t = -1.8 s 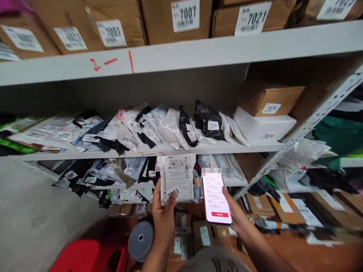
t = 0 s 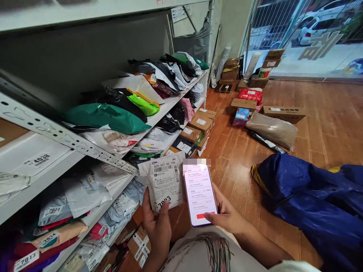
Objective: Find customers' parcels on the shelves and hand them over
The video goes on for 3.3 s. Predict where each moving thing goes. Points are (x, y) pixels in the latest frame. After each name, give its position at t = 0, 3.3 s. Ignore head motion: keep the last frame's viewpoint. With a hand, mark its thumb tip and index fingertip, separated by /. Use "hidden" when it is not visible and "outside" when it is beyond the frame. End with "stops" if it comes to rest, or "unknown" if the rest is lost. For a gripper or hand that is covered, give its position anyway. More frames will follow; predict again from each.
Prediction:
white plastic mailer labeled 7023: (164, 182) (249, 160)
smartphone: (200, 193) (275, 184)
left hand: (165, 200)/(146, 189) (241, 172)/(242, 168)
right hand: (205, 217)/(200, 181) (299, 181)/(262, 172)

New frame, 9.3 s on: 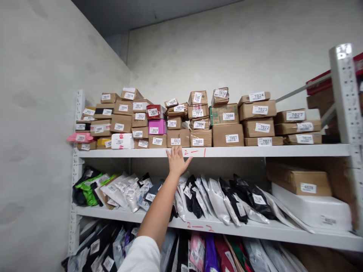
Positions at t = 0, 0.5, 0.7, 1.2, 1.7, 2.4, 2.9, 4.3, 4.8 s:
white plastic mailer labeled 7023: hidden hidden hidden (251, 228) (202, 178) (202, 181) stops
smartphone: hidden hidden hidden (290, 268) (286, 198) (278, 166) hidden hidden hidden
left hand: (192, 156)/(182, 147) (193, 156)/(183, 146) (194, 156)/(183, 146) (250, 227)/(243, 210) (205, 175)/(200, 177) (249, 194)/(242, 184) (248, 142)/(239, 130) (254, 125)/(234, 119) (246, 146)/(242, 118)

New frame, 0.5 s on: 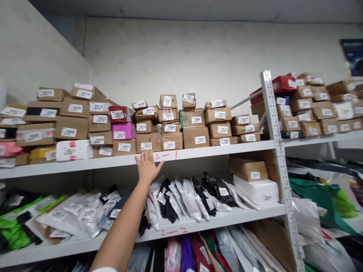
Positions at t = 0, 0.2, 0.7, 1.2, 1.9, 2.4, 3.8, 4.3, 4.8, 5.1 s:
white plastic mailer labeled 7023: hidden hidden (216, 221) (175, 182) (176, 185) stops
smartphone: hidden hidden (242, 248) (240, 188) (235, 162) hidden hidden hidden (255, 158) (255, 158)
small cardboard box labeled 7018: (189, 100) (189, 100) (189, 100) (189, 100) (189, 100) (189, 100) (189, 100) (189, 100) (190, 92) (188, 90)
left hand: (163, 161)/(152, 151) (164, 162)/(153, 152) (212, 222)/(208, 207) (176, 178)/(172, 182) (213, 190)/(208, 182) (211, 144)/(204, 133) (216, 128)/(199, 124) (210, 147)/(206, 123) (207, 143)/(210, 122) (208, 144)/(210, 122)

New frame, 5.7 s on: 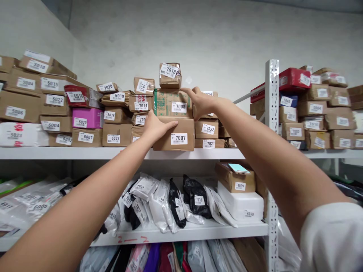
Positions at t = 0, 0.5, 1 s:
green-taped cardboard box labeled 7008: (173, 103) (173, 100) (175, 96)
small cardboard box labeled 7018: (170, 76) (172, 65) (174, 55)
left hand: (177, 123)/(157, 110) (174, 135)/(154, 107) (165, 153)/(159, 118)
right hand: (188, 115)/(181, 92) (187, 122)/(185, 80) (191, 118)/(187, 75)

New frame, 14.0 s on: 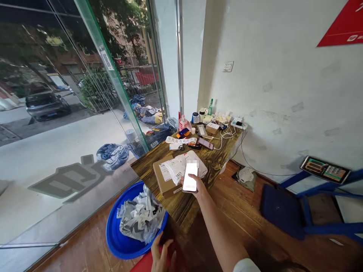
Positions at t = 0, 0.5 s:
white plastic mailer labeled 7023: (178, 169) (180, 210)
smartphone: (191, 175) (212, 233)
left hand: (171, 247)/(171, 235) (182, 212)/(182, 213)
right hand: (189, 178)/(187, 176) (211, 229)/(205, 226)

